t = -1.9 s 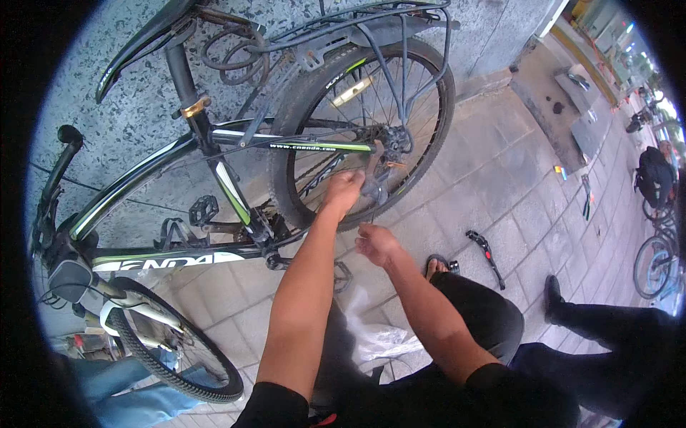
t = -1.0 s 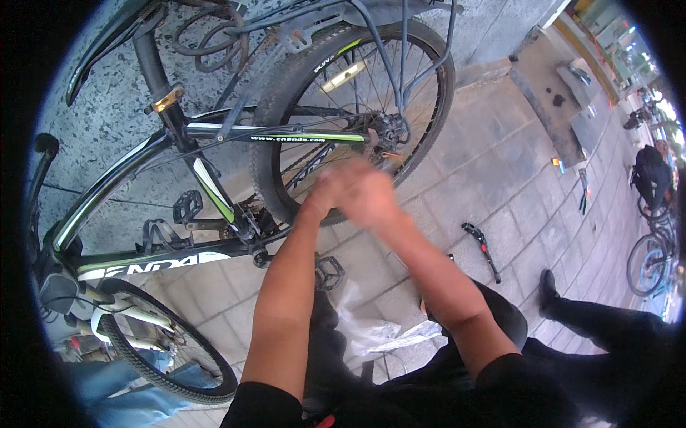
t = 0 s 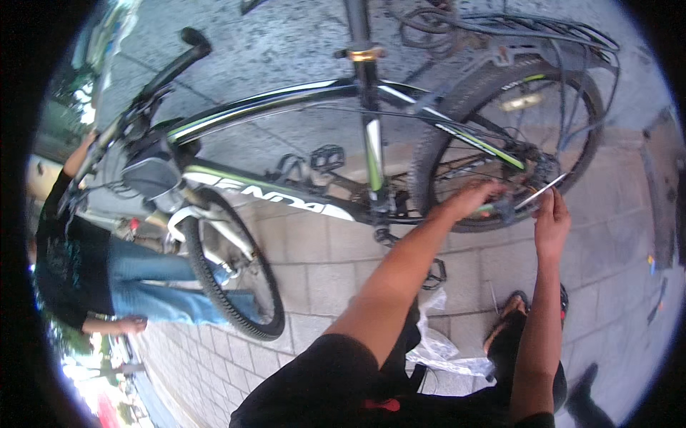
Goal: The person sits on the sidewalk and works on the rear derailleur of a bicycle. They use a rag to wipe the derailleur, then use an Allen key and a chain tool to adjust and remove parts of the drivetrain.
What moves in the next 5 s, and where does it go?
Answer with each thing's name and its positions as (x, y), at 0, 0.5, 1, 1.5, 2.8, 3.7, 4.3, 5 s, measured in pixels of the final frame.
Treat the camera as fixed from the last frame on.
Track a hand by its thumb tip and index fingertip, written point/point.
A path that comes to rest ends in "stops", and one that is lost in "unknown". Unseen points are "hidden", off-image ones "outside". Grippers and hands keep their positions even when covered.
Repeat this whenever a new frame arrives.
silver Allen key: (541, 190) (491, 231) (546, 192) (533, 204) (517, 220) (518, 221) (518, 243) (521, 246)
left hand: (496, 182)/(504, 190) (494, 181)/(503, 191) (493, 177)/(502, 191) (483, 173)/(493, 190) (500, 204)/(496, 187) stops
right hand: (548, 190)/(541, 189) (484, 231)/(482, 230) (549, 197)/(539, 193) (526, 212)/(516, 214) (521, 239)/(512, 241) (524, 229)/(517, 234) (511, 230)/(512, 237) (507, 222)/(511, 229)

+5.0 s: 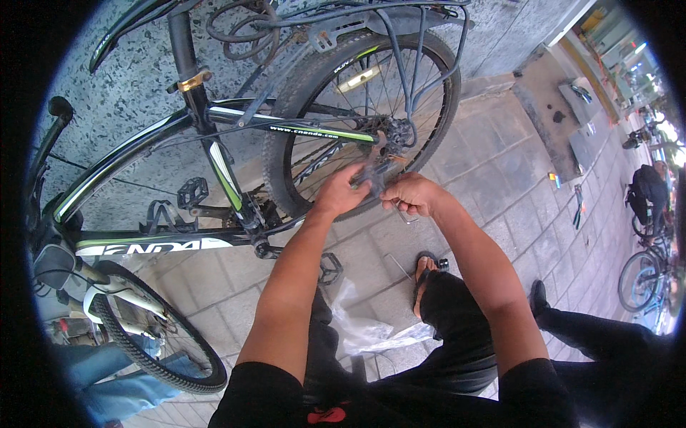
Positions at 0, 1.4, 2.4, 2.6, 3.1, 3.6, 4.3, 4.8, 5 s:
silver Allen key: (401, 212) (386, 173) (416, 255) (409, 257) (419, 257) (411, 254) (391, 256) stops
left hand: (368, 182)/(362, 164) (355, 175)/(358, 166) (351, 180)/(354, 166) (351, 183)/(348, 167) (338, 192)/(345, 167) (337, 195)/(331, 184) (336, 196)/(331, 185) (342, 192)/(339, 178) (338, 189)/(335, 182)
right hand: (379, 194)/(386, 200) (378, 182)/(376, 179) (420, 268)/(421, 266) (421, 272)/(420, 265) (434, 276)/(435, 271) (424, 268)/(426, 265) (403, 268)/(409, 267) (407, 272)/(409, 268) (411, 274)/(412, 269)

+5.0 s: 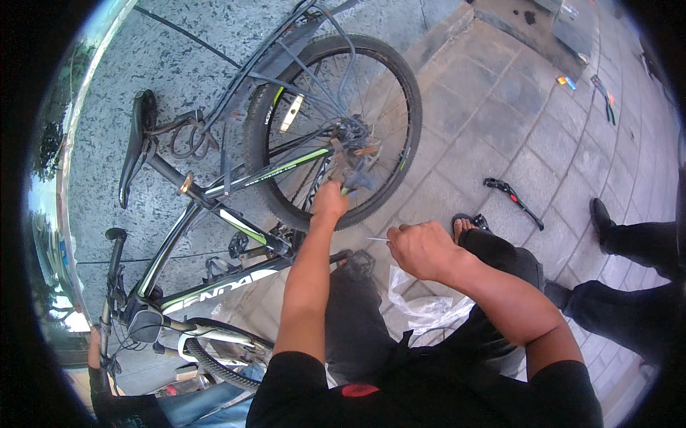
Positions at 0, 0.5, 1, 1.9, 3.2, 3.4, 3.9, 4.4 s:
silver Allen key: (379, 239) hidden hidden (375, 198) (424, 194) (431, 205) (438, 228) (425, 256)
left hand: (343, 196)/(339, 191) (351, 190)/(346, 184) (352, 182)/(352, 192) (340, 179)/(341, 181) (344, 166)/(346, 165) (340, 153)/(347, 152) (335, 153)/(341, 151) (333, 153)/(341, 150)
right hand: (401, 248)/(402, 243) (402, 249)/(402, 243) (400, 244)/(402, 240) (379, 169)/(371, 179) (429, 200)/(435, 199) (438, 209)/(444, 208) (447, 227)/(450, 225) (433, 254)/(437, 252)

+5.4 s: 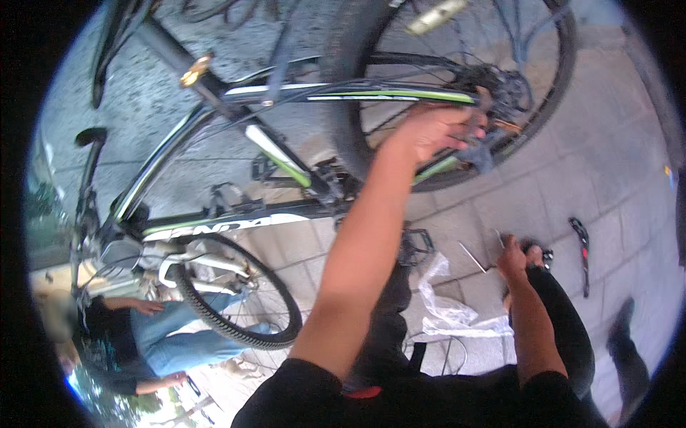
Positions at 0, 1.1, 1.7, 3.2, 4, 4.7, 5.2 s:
silver Allen key: (499, 239) (503, 150) (474, 153) (486, 144) (463, 155) (450, 158) (446, 151)
left hand: (473, 109)/(479, 108) (472, 108)/(480, 109) (473, 109)/(480, 111) (472, 110)/(480, 111) (484, 146)/(489, 121) (490, 138)/(486, 125) (467, 141)/(464, 138)
right hand: (503, 253)/(510, 240) (489, 173)/(481, 174) (465, 159)/(457, 164) (477, 162)/(472, 165) (459, 157)/(451, 161) (454, 146)/(440, 144) (449, 143)/(435, 150)

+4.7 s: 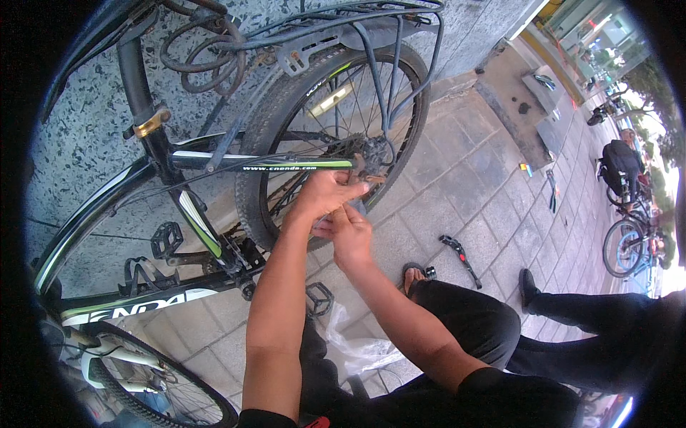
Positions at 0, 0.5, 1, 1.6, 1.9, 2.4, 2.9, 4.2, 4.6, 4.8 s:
silver Allen key: (334, 213) (330, 208) (356, 192) (346, 188) (347, 189) (347, 188) (353, 180) (340, 197) (371, 228) (382, 231)
left hand: (365, 190)/(358, 182) (346, 196)/(342, 195) (349, 197)/(345, 196) (342, 192)/(339, 188) (346, 193)/(341, 188) (343, 193)/(339, 189) (348, 182)/(339, 182) (340, 197)/(337, 194) (366, 243)/(360, 237) (364, 247)/(355, 242)
right hand: (337, 202)/(325, 203) (332, 201)/(321, 209) (360, 176)/(360, 191) (356, 178)/(350, 187) (358, 179)/(352, 188) (356, 179)/(351, 186) (388, 193)/(380, 204) (405, 247)/(399, 258) (368, 231)/(369, 250) (388, 221)/(383, 240)

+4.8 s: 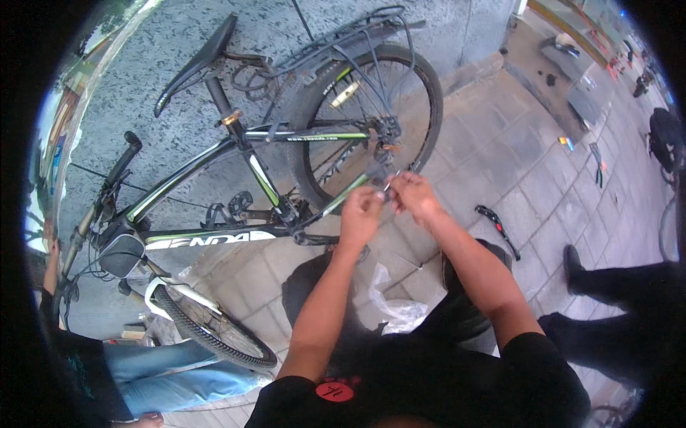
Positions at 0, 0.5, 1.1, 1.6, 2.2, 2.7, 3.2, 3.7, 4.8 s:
silver Allen key: (390, 183) (443, 179) (406, 184) (383, 188) (374, 163) (375, 162) (374, 162) (375, 157) (375, 170)
left hand: (378, 196)/(373, 194) (419, 333)/(414, 338) (396, 283)/(392, 288) (383, 201)/(383, 197) (364, 168)/(363, 163) (364, 167)/(363, 165) (362, 165)/(362, 163) (364, 159)/(361, 161) (372, 172)/(373, 176)
right hand: (392, 174)/(390, 189) (440, 187)/(442, 189) (404, 164)/(406, 166) (391, 170)/(385, 177) (386, 156)/(383, 164) (387, 155)/(383, 163) (383, 155)/(380, 163) stops

